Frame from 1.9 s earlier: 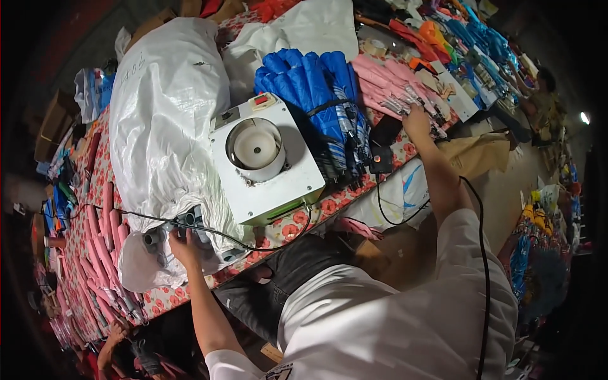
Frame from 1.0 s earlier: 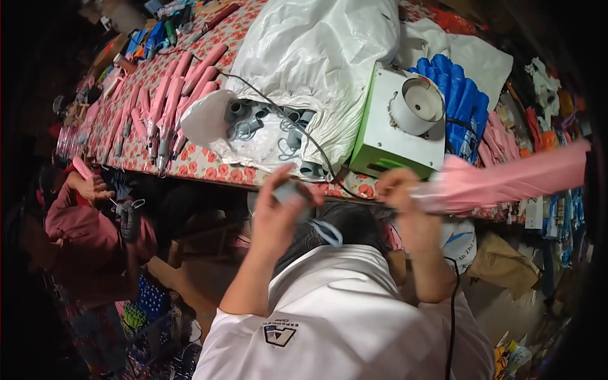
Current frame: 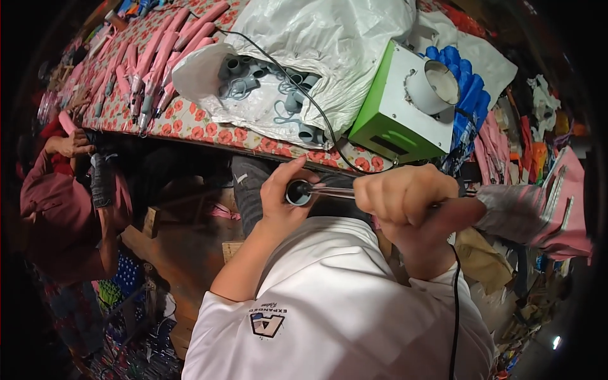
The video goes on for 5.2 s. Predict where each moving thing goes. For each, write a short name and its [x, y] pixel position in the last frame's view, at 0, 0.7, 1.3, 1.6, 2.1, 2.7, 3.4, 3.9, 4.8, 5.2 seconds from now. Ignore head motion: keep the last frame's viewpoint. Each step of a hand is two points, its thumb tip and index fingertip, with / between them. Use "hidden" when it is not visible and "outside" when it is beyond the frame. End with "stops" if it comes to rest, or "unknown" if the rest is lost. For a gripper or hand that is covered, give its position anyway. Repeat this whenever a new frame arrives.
pink folding umbrella: [527, 211] [500, 127] [509, 119] [508, 131] [515, 127] [515, 142] [537, 114] [520, 87] [549, 142] [545, 158]
grey umbrella handle: [298, 193] [305, 189] [316, 188] [319, 189] [325, 186] [320, 186] [334, 203] [334, 197] [351, 197] [346, 177]
left hand: [318, 190]/[305, 158] [335, 190]/[324, 174] [343, 187]/[325, 177] [344, 191]/[325, 181] [352, 188]/[338, 180] [335, 185]/[332, 175] [351, 221]/[347, 193] [353, 207]/[339, 180] [362, 220]/[362, 185] [362, 181]/[340, 161]
right hand: [488, 204]/[416, 224] [436, 140]/[395, 180] [361, 159]/[365, 155] [357, 160]/[364, 154] [381, 172]/[383, 162] [360, 181]/[362, 167] [432, 166]/[411, 141] [400, 145]/[394, 131] [534, 141]/[514, 177] [530, 146]/[509, 176]

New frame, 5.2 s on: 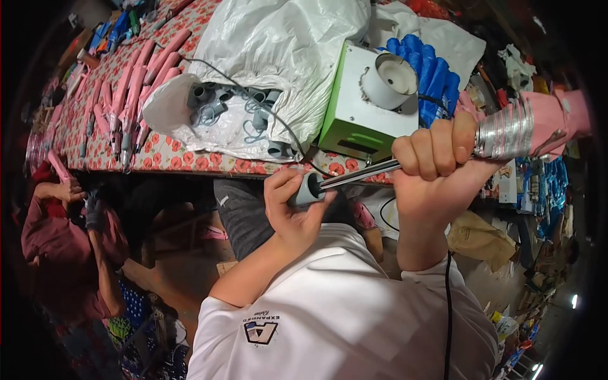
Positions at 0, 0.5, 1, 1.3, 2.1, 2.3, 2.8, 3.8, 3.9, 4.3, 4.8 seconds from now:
pink folding umbrella: [513, 131] [498, 134] [479, 31] outside [485, 57] [466, 51] [450, 57] [149, 89] [144, 96] stops
grey umbrella handle: [306, 189] [322, 185] [416, 59] [402, 72] [296, 220] [297, 195] [292, 196] [138, 129] hidden hidden hidden
left hand: [323, 190]/[296, 176] [344, 195]/[332, 177] [332, 194]/[312, 158] [326, 192]/[312, 161] [299, 214]/[319, 194] [319, 204]/[305, 175] [308, 199]/[299, 179] [145, 131]/[130, 130] [171, 127]/[161, 115] [270, 158]/[273, 134] [237, 158]/[226, 146]
right hand: [493, 122]/[472, 160] [472, 131]/[429, 172] [526, 19]/[496, 30] outside/[459, 12] [449, 73]/[436, 117] [431, 69]/[419, 106] [408, 74]/[397, 111] [347, 225]/[344, 213] [372, 213]/[371, 208] [461, 159]/[466, 157] [462, 176]/[465, 177]

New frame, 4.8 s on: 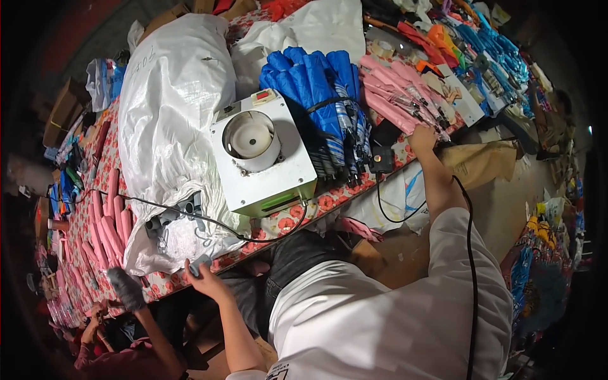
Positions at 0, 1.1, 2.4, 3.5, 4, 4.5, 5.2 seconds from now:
pink folding umbrella: [397, 114] [182, 193] [202, 156] [119, 54] [209, 131] [140, 254] hidden
grey umbrella handle: [199, 267] [240, 306] [241, 273] [252, 330] [263, 298] [187, 297] hidden
left hand: [203, 265]/[191, 260] [255, 290]/[243, 296] [262, 266]/[243, 264] [247, 302]/[287, 294] [275, 306]/[267, 287] [181, 302]/[194, 295] [201, 221]/[200, 224]
right hand: [415, 136]/[419, 133] [199, 225]/[217, 249] [255, 245]/[240, 243] [234, 133]/[289, 273] [188, 104]/[158, 153] [243, 292]/[233, 280] [403, 122]/[406, 119]

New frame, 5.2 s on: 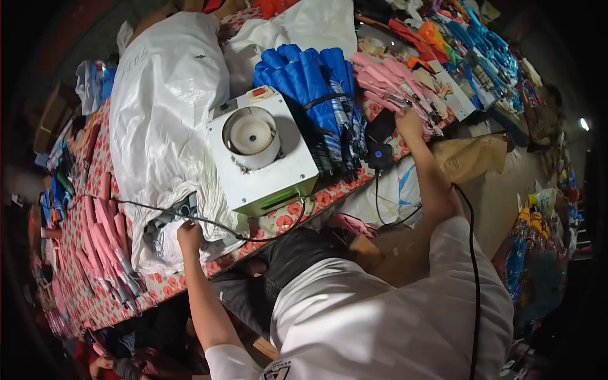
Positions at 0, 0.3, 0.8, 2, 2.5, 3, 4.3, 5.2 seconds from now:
pink folding umbrella: hidden hidden [413, 78] [310, 325] [321, 236] hidden [176, 224] hidden
grey umbrella handle: hidden [182, 235] [233, 272] [249, 292] [255, 281] [228, 139] [232, 302] hidden
left hand: [196, 222]/[195, 226] [189, 232]/[181, 230] [257, 266]/[241, 264] [267, 284]/[248, 283] [277, 273]/[257, 270] [335, 297]/[318, 270] [253, 306]/[243, 296] [176, 239]/[168, 240]
right hand: [397, 117]/[399, 115] [392, 98]/[397, 87] [390, 114]/[388, 116] [271, 336]/[263, 329] [292, 288]/[264, 260] unknown

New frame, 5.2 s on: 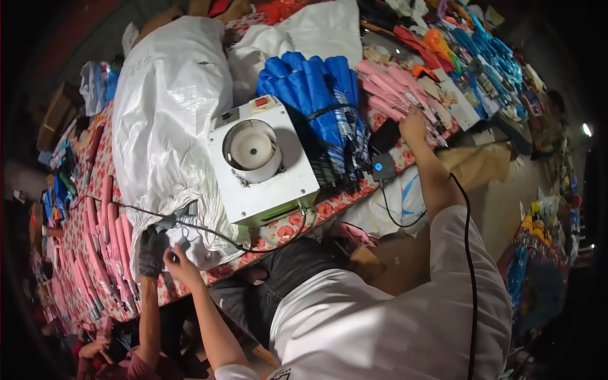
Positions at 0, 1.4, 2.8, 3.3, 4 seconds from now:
pink folding umbrella: [391, 109] [435, 119] [422, 93] outside [251, 87]
grey umbrella handle: [174, 256] [238, 294] [232, 294] [236, 158] [235, 331]
left hand: [177, 246]/[169, 246] [252, 296]/[231, 294] [307, 284]/[265, 265] [293, 300]/[281, 282] [260, 314]/[244, 305]
right hand: [403, 119]/[409, 115] [307, 311]/[291, 318] [466, 164]/[323, 225] outside/[234, 26] [197, 221]/[203, 270]

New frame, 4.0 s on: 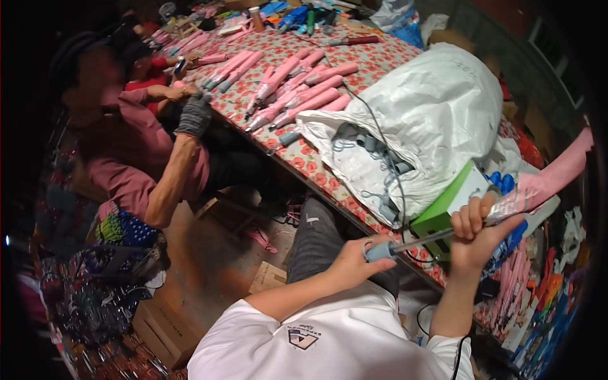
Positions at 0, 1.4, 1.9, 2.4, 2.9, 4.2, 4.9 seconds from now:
pink folding umbrella: [527, 193] [321, 101] stops
grey umbrella handle: [379, 252] [301, 129] stops
pink folding umbrella: hidden [507, 276] [507, 280] [506, 254] [491, 197] [513, 219] [584, 182]
grey umbrella handle: hidden hidden [331, 205] [435, 281] [387, 269] [375, 233] [499, 200]
left hand: [387, 265]/[388, 248] [364, 140]/[352, 137] [339, 214]/[341, 207] [432, 287]/[436, 274] [393, 270]/[391, 260] [390, 243]/[382, 233] [423, 295]/[433, 273]
right hand: [521, 211]/[488, 218] [498, 289]/[496, 291] [499, 299]/[503, 300] [476, 269]/[476, 261] [480, 198]/[463, 198] [449, 230]/[447, 217] [587, 191]/[570, 200]

